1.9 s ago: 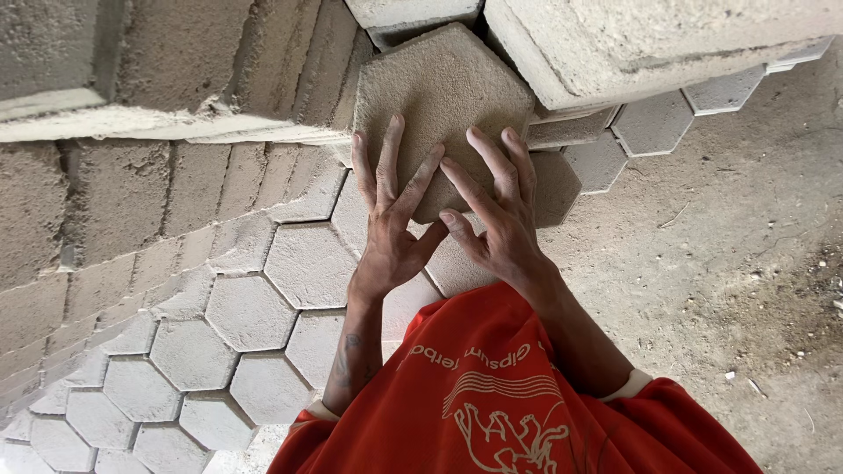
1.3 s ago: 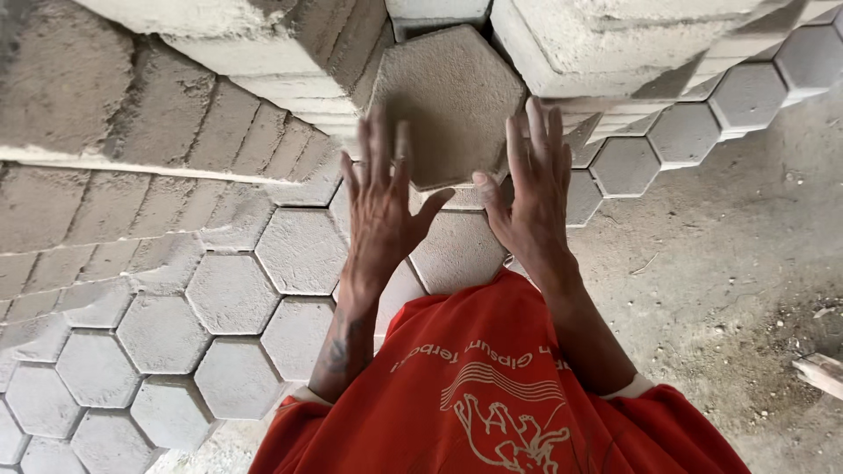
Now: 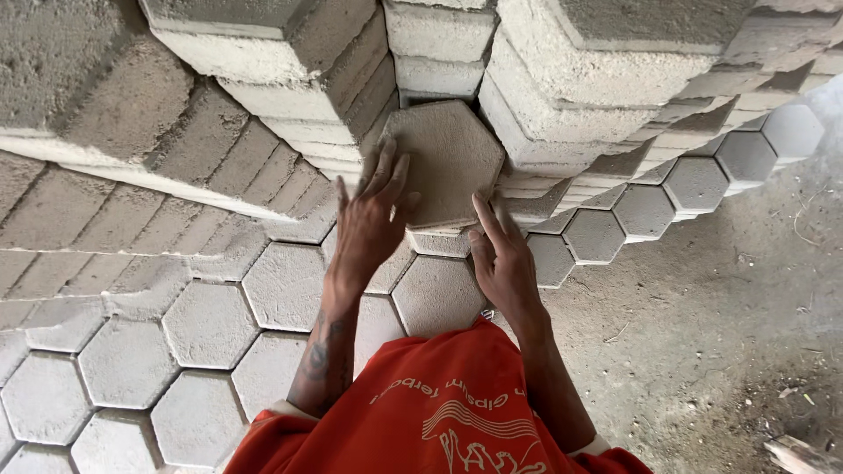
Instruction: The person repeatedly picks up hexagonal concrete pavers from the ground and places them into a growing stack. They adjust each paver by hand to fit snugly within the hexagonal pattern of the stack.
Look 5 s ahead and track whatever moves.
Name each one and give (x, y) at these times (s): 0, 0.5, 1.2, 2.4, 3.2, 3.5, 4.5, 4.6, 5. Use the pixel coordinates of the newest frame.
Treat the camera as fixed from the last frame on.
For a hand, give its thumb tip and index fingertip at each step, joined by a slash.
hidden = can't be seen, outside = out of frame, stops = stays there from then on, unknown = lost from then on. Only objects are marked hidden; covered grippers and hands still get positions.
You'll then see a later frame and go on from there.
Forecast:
left hand: (420, 197)/(408, 158) (394, 192)/(392, 155) (416, 162)/(394, 133) (411, 202)/(377, 176) (421, 321)/(419, 290) (450, 382)/(453, 366) (505, 323)/(498, 320) (503, 307)/(491, 307) (503, 298)/(501, 309)
right hand: (473, 233)/(472, 194) (455, 201)/(469, 164) (450, 209)/(451, 173) (462, 226)/(467, 210) (519, 307)/(509, 288) (502, 370)/(495, 355) (541, 297)/(545, 285) (539, 278)/(546, 267) (523, 256)/(516, 258)

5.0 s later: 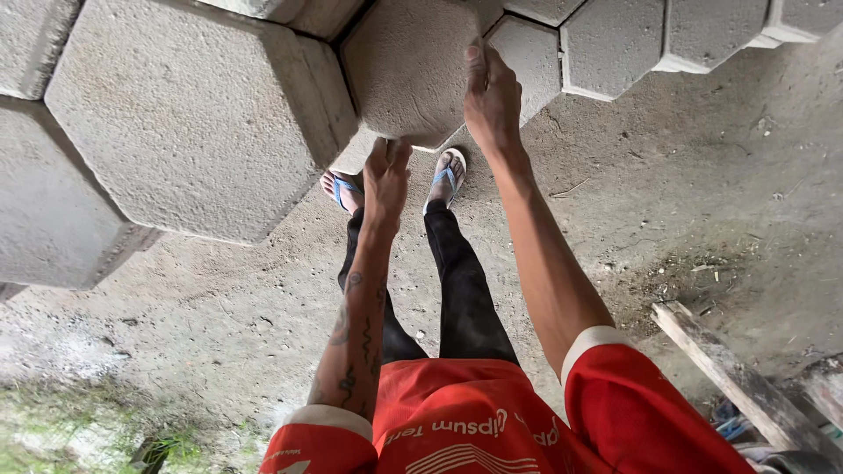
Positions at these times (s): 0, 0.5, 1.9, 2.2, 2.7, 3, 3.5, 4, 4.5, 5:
hexagonal concrete paver: (415, 68) (424, 127) (465, 291) (477, 446) hidden hidden hidden hidden hidden hidden
left hand: (408, 141)/(400, 161) (387, 160)/(392, 162) (432, 299)/(396, 261) outside/(373, 381) unknown
right hand: (473, 52)/(461, 54) (460, 177)/(465, 170) (511, 268)/(527, 239) (553, 451)/(553, 384) unknown

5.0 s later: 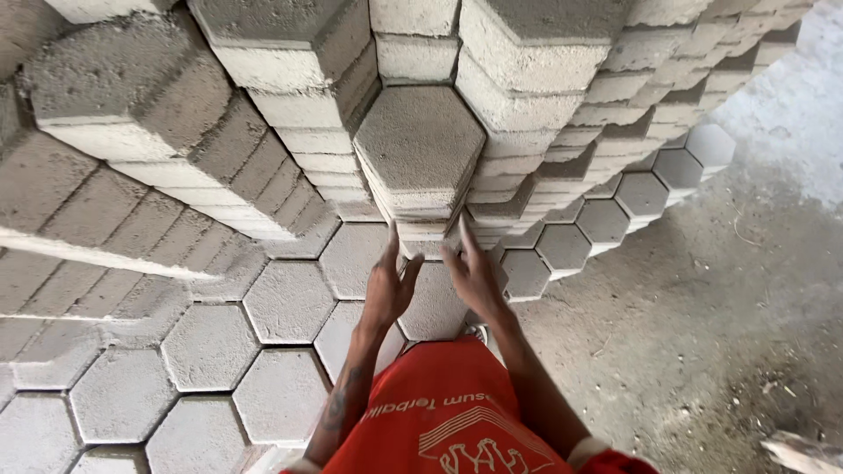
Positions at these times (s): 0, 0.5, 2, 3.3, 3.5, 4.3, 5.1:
hexagonal concrete paver: (479, 272) (479, 272) (475, 270) (490, 291) (490, 292) (592, 356) (473, 190)
left hand: (424, 260)/(392, 220) (466, 297)/(464, 279) (485, 297)/(479, 302) (475, 313)/(466, 320) (475, 312)/(466, 318) (566, 353)/(542, 340) (438, 180)/(405, 170)
right hand: (443, 244)/(465, 211) (482, 320)/(481, 301) (487, 265)/(498, 260) (492, 271)/(492, 255) (494, 274)/(494, 264) (618, 356)/(621, 341) (531, 193)/(545, 157)

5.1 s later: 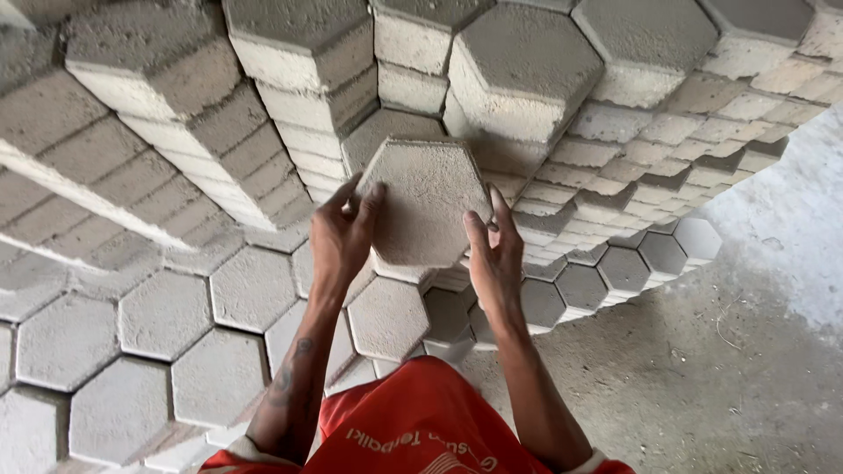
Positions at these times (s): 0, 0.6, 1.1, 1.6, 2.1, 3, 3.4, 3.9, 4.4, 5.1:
hexagonal concrete paver: (421, 204) (421, 176) (414, 152) (396, 118) (396, 121) (396, 125) (396, 125) hidden hidden hidden
left hand: (384, 184)/(363, 174) (385, 165)/(355, 169) (403, 219)/(346, 158) (375, 175)/(331, 126) (372, 179)/(335, 137) (405, 191)/(343, 146) (399, 190)/(348, 155) (431, 305)/(430, 282) (510, 391)/(489, 368) (472, 374)/(466, 370)
right hand: (469, 214)/(495, 187) (417, 244)/(482, 195) (422, 220)/(474, 173) (395, 177)/(452, 137) (398, 190)/(448, 153) (438, 220)/(456, 184) (463, 271)/(464, 250) (485, 343)/(486, 320) (546, 395)/(543, 379) (502, 351)/(507, 347)

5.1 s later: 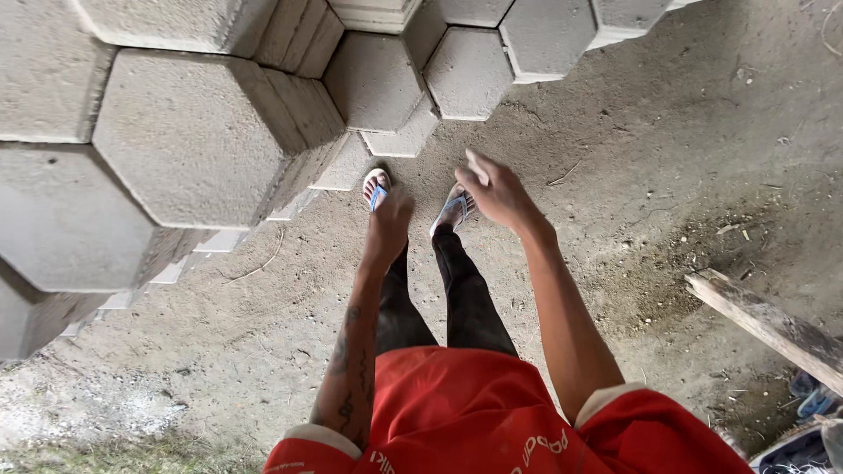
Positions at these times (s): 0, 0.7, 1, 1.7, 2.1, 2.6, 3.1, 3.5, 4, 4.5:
hexagonal concrete paver: (373, 82) (365, 82) (379, 92) (389, 140) (390, 142) (395, 145) (406, 178) (465, 306) (419, 396) outside
left hand: (410, 201)/(406, 188) (365, 163)/(364, 161) (354, 183)/(364, 168) (372, 176)/(362, 172) (374, 167)/(350, 164) (378, 164)/(355, 168) (385, 188)/(366, 188) (431, 324)/(405, 288) outside/(297, 406) unknown
right hand: (452, 171)/(466, 152) (383, 70)/(407, 60) (389, 87)/(418, 78) (408, 126)/(435, 108) (403, 123)/(414, 112) (406, 123)/(417, 111) (408, 157)/(430, 146) (505, 300)/(515, 268) outside/(507, 380) unknown

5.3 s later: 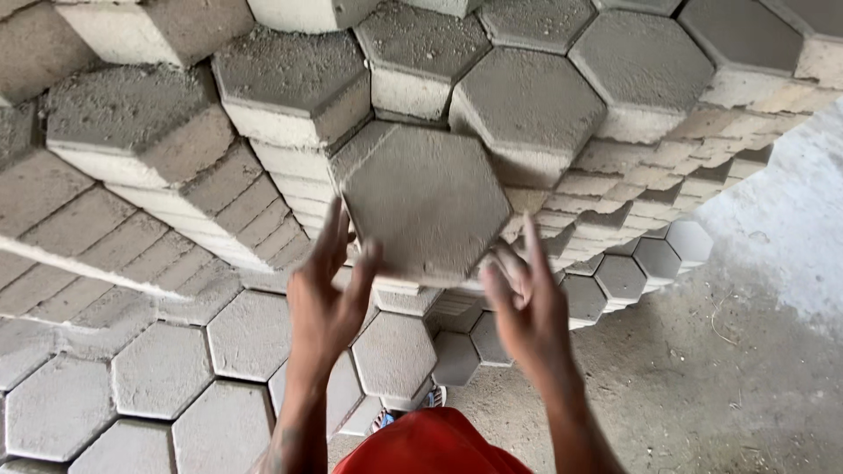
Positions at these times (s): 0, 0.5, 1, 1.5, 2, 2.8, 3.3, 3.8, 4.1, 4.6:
hexagonal concrete paver: (425, 204) (418, 194) (404, 161) (418, 174) hidden hidden hidden hidden hidden hidden
left hand: (382, 248)/(337, 194) (409, 253)/(346, 205) (397, 236)/(331, 188) (367, 316)/(340, 285) (373, 399)/(350, 366) (364, 430)/(352, 374) (374, 428)/(356, 374) (374, 424)/(355, 372) (382, 407)/(355, 371) (379, 425)/(355, 369)
right hand: (477, 268)/(523, 207) (435, 257)/(469, 224) (418, 231)/(449, 204) (419, 318)/(436, 280) (401, 399)/(419, 355) (384, 394)/(420, 360) (392, 393)/(424, 354) (398, 379)/(432, 340) (399, 373)/(432, 337) (396, 366)/(428, 334)

